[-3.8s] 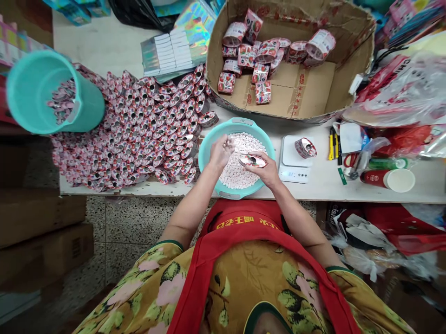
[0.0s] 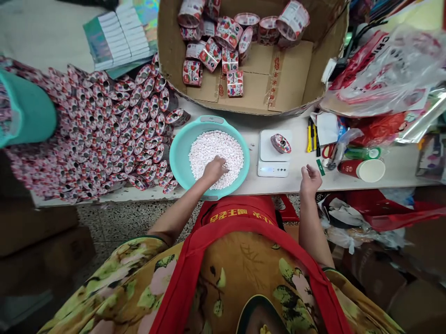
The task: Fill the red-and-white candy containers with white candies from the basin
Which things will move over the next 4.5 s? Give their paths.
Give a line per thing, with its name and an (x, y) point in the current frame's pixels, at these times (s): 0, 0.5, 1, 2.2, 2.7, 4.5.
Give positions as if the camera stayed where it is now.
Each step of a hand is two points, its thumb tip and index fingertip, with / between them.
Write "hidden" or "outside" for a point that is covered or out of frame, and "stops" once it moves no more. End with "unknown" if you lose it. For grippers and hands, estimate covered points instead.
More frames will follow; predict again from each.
red-and-white candy container: (281, 144) (281, 144) (281, 144) (285, 144) (286, 143) (130, 180)
left hand: (225, 169)/(225, 166) (234, 160)/(231, 159) (287, 149)/(287, 149) (281, 141)/(283, 136) (270, 141)/(271, 138) (139, 176)/(124, 175)
right hand: (305, 168)/(308, 166) (306, 167)/(308, 165) (317, 173)/(317, 172) (312, 172)/(313, 171) (312, 167)/(313, 165) (226, 69)/(230, 67)

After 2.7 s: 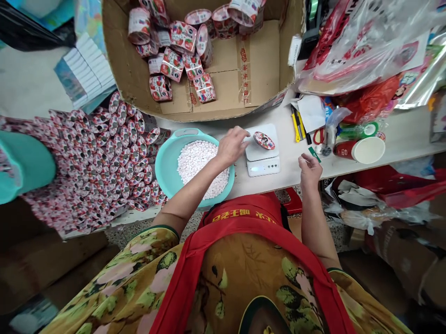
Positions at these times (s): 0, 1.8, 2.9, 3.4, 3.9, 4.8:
red-and-white candy container: (264, 140) (123, 207) hidden hidden hidden hidden
red-and-white candy container: (204, 88) (195, 84) (208, 170) (198, 171) (188, 173) (197, 170)
left hand: (247, 142)/(249, 138) (131, 201)/(118, 202) (170, 169)/(177, 169) (170, 160)/(169, 165) (165, 155)/(166, 164) (154, 158)/(176, 162)
right hand: (300, 158)/(302, 155) (182, 79)/(185, 77) (195, 182)/(196, 169) unknown

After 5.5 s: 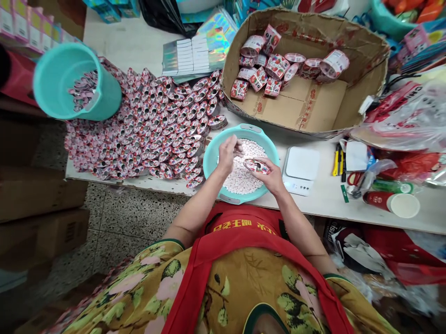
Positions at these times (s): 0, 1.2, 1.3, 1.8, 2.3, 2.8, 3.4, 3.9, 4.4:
red-and-white candy container: (256, 166) (304, 161) stops
red-and-white candy container: (258, 79) (264, 77) (269, 86) (319, 149) (262, 167) (246, 166) (250, 163) (252, 162) (255, 162)
left hand: (240, 139)/(244, 147) (241, 154)/(243, 160) (238, 155)/(241, 159) (238, 155)/(238, 158) (244, 144)/(243, 153) (240, 139)/(237, 150) (241, 134)/(242, 145) (248, 130)/(249, 141) (251, 130)/(252, 140)
right hand: (253, 173)/(256, 161) (261, 89)/(261, 74) (265, 92)/(267, 76) (313, 151)/(315, 144) (256, 171)/(261, 160) (238, 170)/(242, 162) (241, 169)/(246, 159) (243, 166)/(248, 158) (244, 165)/(250, 156)

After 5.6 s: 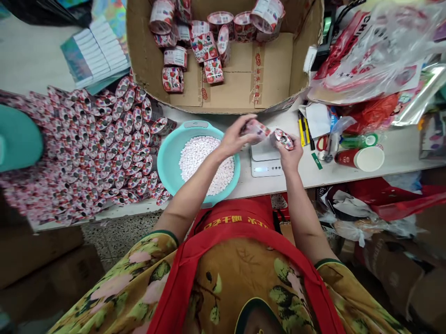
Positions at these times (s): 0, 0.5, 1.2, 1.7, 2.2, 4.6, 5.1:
red-and-white candy container: (257, 130) (206, 157) (207, 164) (269, 191) (282, 192) hidden hidden
red-and-white candy container: (283, 139) (268, 138) stops
red-and-white candy container: (213, 71) (213, 71) (213, 71) (213, 71) (213, 71) (233, 74) (241, 149)
left hand: (256, 136)/(253, 126) (195, 149)/(191, 155) (184, 163)/(187, 165) (202, 172)/(205, 171) (208, 167)/(211, 166) (214, 148)/(207, 139) (211, 170)/(210, 170)
right hand: (277, 141)/(285, 135) (209, 164)/(215, 148) (199, 175)/(206, 158) (262, 202)/(266, 188) (277, 200)/(282, 189) (218, 91)/(230, 71) (224, 153)/(231, 141)

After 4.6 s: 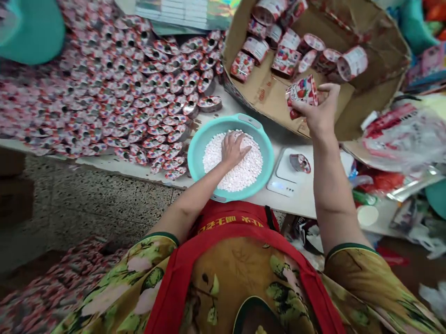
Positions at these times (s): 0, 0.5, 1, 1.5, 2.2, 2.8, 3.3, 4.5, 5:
red-and-white candy container: (300, 163) (300, 163) (300, 163) (300, 163) (300, 163) (300, 163) (300, 163) (250, 131) hidden
red-and-white candy container: (302, 96) (273, 163) (239, 168) (240, 165) (245, 165) (247, 165) (245, 170) (305, 168) (302, 164)
left hand: (251, 150)/(245, 138) (236, 167)/(234, 167) (234, 148)/(234, 152) (240, 143)/(235, 152) (248, 140)/(243, 151) (254, 139)/(247, 152) (231, 130)/(231, 140) (248, 145)/(246, 146) unknown
right hand: (297, 109)/(314, 98) (276, 165)/(278, 154) (229, 175)/(234, 166) (232, 172)/(236, 162) (238, 173)/(242, 162) (238, 172)/(241, 162) (241, 178)/(245, 165) (302, 166)/(313, 162) (296, 170)/(306, 162)

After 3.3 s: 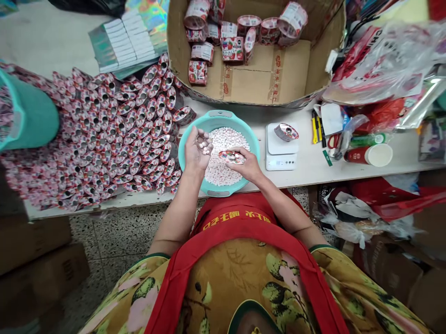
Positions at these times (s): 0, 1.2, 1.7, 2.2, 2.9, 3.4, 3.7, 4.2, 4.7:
red-and-white candy container: (286, 133) (219, 121) hidden hidden hidden hidden hidden hidden hidden
red-and-white candy container: (232, 158) (291, 134) (288, 133) (289, 136) (290, 132) (242, 160) (249, 153) (234, 149) (293, 139)
left hand: (202, 126)/(206, 135) (220, 132)/(217, 133) unknown
right hand: (227, 164)/(228, 152) (286, 133)/(296, 125) (285, 141)/(292, 129) (305, 152)/(312, 144) (282, 136)/(289, 128) (237, 159)/(239, 157) (245, 162)/(248, 151) (228, 159)/(231, 146) (288, 141)/(297, 136)

